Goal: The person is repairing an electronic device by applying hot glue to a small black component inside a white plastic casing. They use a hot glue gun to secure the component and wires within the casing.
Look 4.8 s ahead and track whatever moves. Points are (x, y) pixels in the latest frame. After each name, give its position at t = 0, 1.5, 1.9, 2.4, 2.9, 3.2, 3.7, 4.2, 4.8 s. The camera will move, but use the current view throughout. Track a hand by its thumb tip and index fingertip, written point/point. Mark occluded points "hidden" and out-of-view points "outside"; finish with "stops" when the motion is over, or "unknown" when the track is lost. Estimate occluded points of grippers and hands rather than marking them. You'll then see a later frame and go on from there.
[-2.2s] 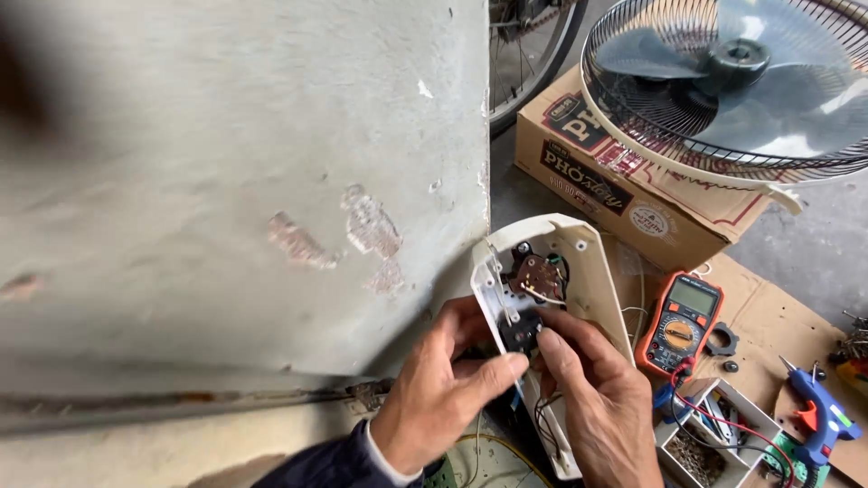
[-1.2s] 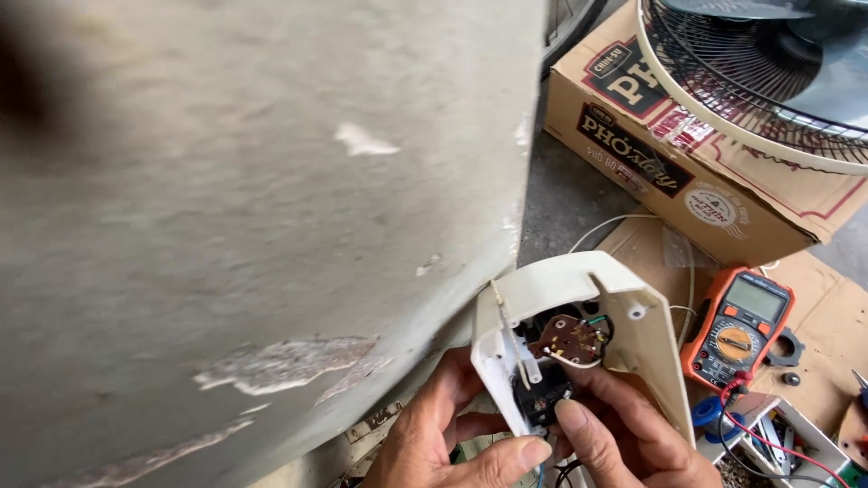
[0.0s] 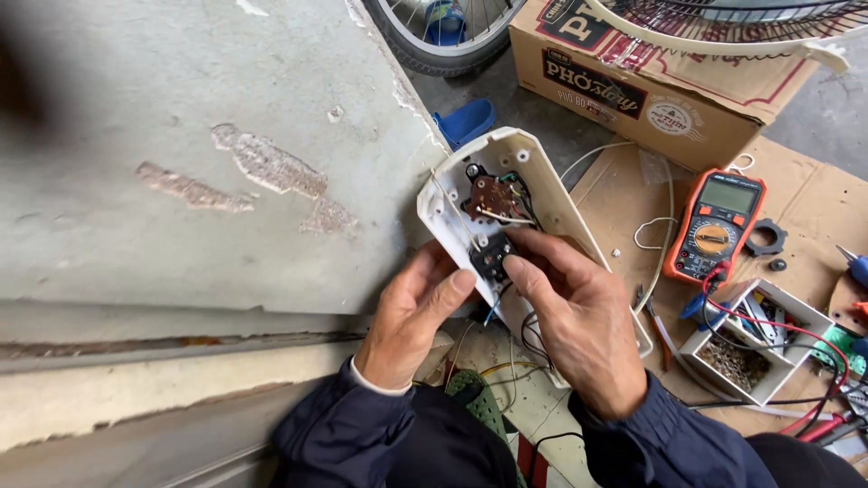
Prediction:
white plastic fan casing: (522, 237) (527, 261) (520, 255) (505, 263) (521, 283) (557, 346) (598, 419) (601, 427) (597, 417)
small black switch component: (492, 256) (490, 267) (485, 269) (472, 272) (494, 292) (540, 379) (562, 427) (587, 481) (583, 478)
left hand: (468, 276)/(476, 229) (475, 286)/(463, 222) (482, 314)/(452, 221) (465, 308)/(445, 227) (481, 347)/(474, 269) (531, 441)/(507, 357) outside/(546, 445) outside/(541, 456) outside/(538, 448)
right hand: (510, 263)/(507, 231) (502, 267)/(509, 237) (495, 272)/(506, 238) (484, 276)/(495, 242) (513, 316)/(514, 271) (562, 400)/(562, 352) outside/(612, 438) outside/(604, 450) outside/(600, 444)

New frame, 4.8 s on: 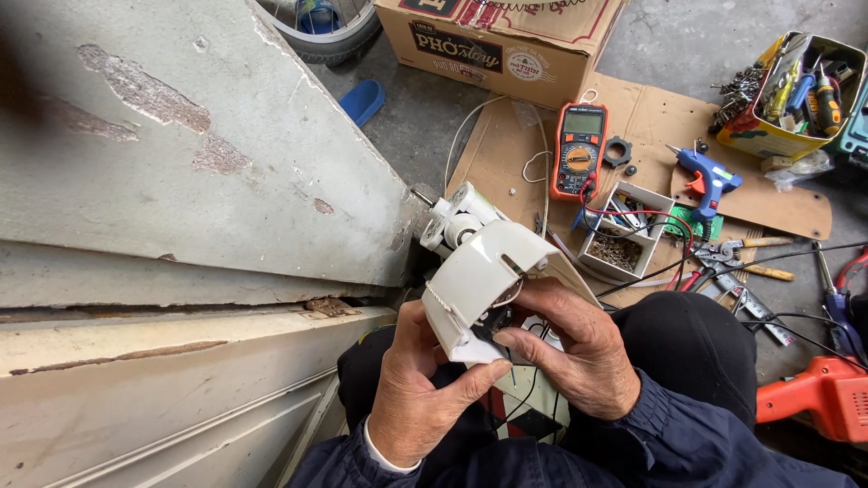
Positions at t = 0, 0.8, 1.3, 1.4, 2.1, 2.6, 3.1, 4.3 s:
white plastic fan casing: (495, 274) (488, 274) (481, 243) (479, 236) (469, 209) (462, 197) (439, 194) (445, 202)
small black switch component: (494, 323) (488, 316) (470, 276) (465, 268) (436, 230) (430, 222) (405, 207) (396, 206)
left hand: (504, 370)/(457, 316) (501, 364)/(455, 308) (480, 322)/(446, 270) (474, 313)/(442, 257) (436, 255)/(390, 181) (429, 246)/(386, 176) (401, 229)/(364, 169) (407, 232)/(357, 191)
right hand: (504, 339)/(501, 294) (503, 335)/(499, 287) (479, 303)/(475, 251) (474, 294)/(471, 242) (446, 231)/(445, 202) (441, 221)/(441, 194) (462, 239)/(445, 217) (446, 256)/(437, 235)

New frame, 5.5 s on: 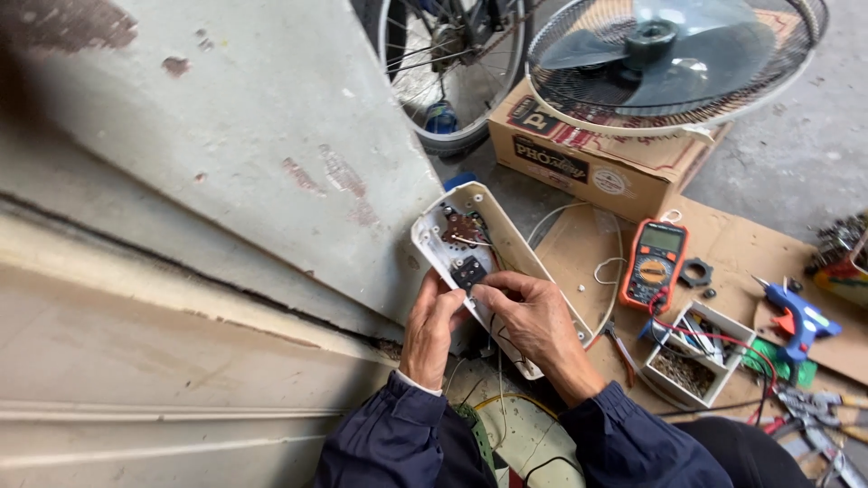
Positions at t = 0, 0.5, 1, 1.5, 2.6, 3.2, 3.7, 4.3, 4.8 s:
white plastic fan casing: (495, 271) (481, 274) (467, 280) (507, 242) (474, 292) stops
small black switch component: (468, 274) (455, 275) (442, 282) (481, 242) (451, 298) stops
blue hot glue gun: (800, 320) (800, 320) (805, 313) (817, 315) outside (773, 392) (706, 355) (673, 355) (704, 366)
translucent glue stick: (658, 394) (658, 394) (658, 394) (658, 394) (658, 394) (658, 394) (658, 394) (733, 438) outside
left hand: (460, 288)/(449, 256) (458, 299)/(454, 264) (448, 295)/(441, 270) (493, 254)/(485, 225) (525, 390)/(519, 381) (769, 455)/(770, 428) (685, 370)/(711, 407) (643, 355)/(690, 384) (680, 390)/(706, 419)
right hand: (469, 289)/(471, 284) (811, 426)/(800, 395) (803, 334)/(804, 360) (804, 344)/(808, 360) outside (741, 462)/(775, 437) (648, 400)/(641, 399) (660, 394)/(669, 399) outside/(821, 455)

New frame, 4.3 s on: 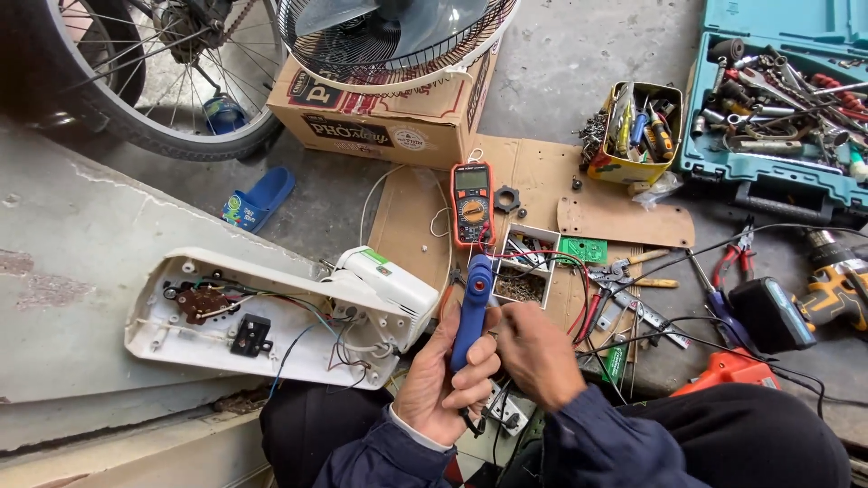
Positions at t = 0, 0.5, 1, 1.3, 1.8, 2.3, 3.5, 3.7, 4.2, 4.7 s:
blue hot glue gun: (475, 298) (493, 301) (509, 312) (516, 315) (521, 316) (527, 327) (551, 347) (547, 349) (498, 291) (491, 279)
translucent glue stick: (551, 337) (620, 376) (630, 387) (634, 388) (630, 394) (617, 392) (670, 438) (670, 431) (646, 331) (630, 330)
left hand: (453, 309)/(497, 317) (482, 331)/(512, 345) (512, 351)/(523, 362) (518, 354)/(525, 358) (508, 343)/(545, 349) (504, 341)/(551, 351) (562, 397)/(561, 378) (561, 399)/(558, 385) (527, 338)/(535, 321) (515, 336)/(521, 313)
right hand: (495, 326)/(504, 327) (603, 367)/(587, 339) (621, 385)/(610, 362) (624, 386)/(612, 366) (611, 379)/(596, 361) (594, 377)/(578, 365) (641, 397)/(621, 374) (639, 398)/(623, 373) (597, 400)/(575, 376) (469, 310)/(452, 297)

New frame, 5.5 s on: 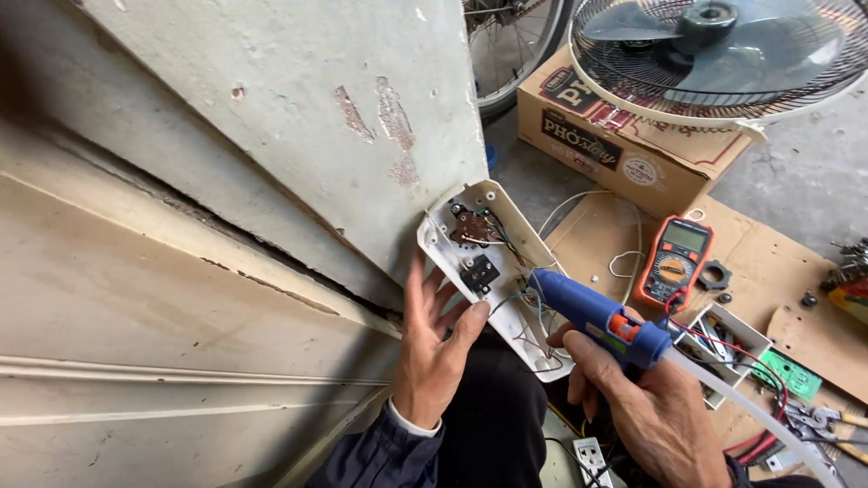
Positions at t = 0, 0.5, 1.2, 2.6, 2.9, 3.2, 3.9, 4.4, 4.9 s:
white plastic fan casing: (499, 274) (499, 270) (502, 280) (508, 270) (515, 265) stops
blue hot glue gun: (599, 319) (556, 301) (580, 292) (571, 332) (568, 333) (565, 330) (560, 326) stops
translucent glue stick: (766, 418) (710, 368) (752, 365) (717, 406) (713, 408) (703, 399) (700, 388) (695, 385) (692, 389)
left hand: (481, 309)/(418, 251) (466, 294)/(430, 242) (439, 259)/(441, 250) (500, 324)/(461, 275) (508, 330)/(460, 272) (506, 331)/(460, 272) (499, 329)/(457, 270) stops
right hand: (572, 337)/(554, 349) (528, 315)/(517, 341) (553, 308)/(541, 336) (548, 347)/(540, 365) (544, 350)/(542, 363) (540, 344)/(543, 369) (537, 341)/(548, 389) (531, 339)/(542, 381) (531, 341)/(547, 387)

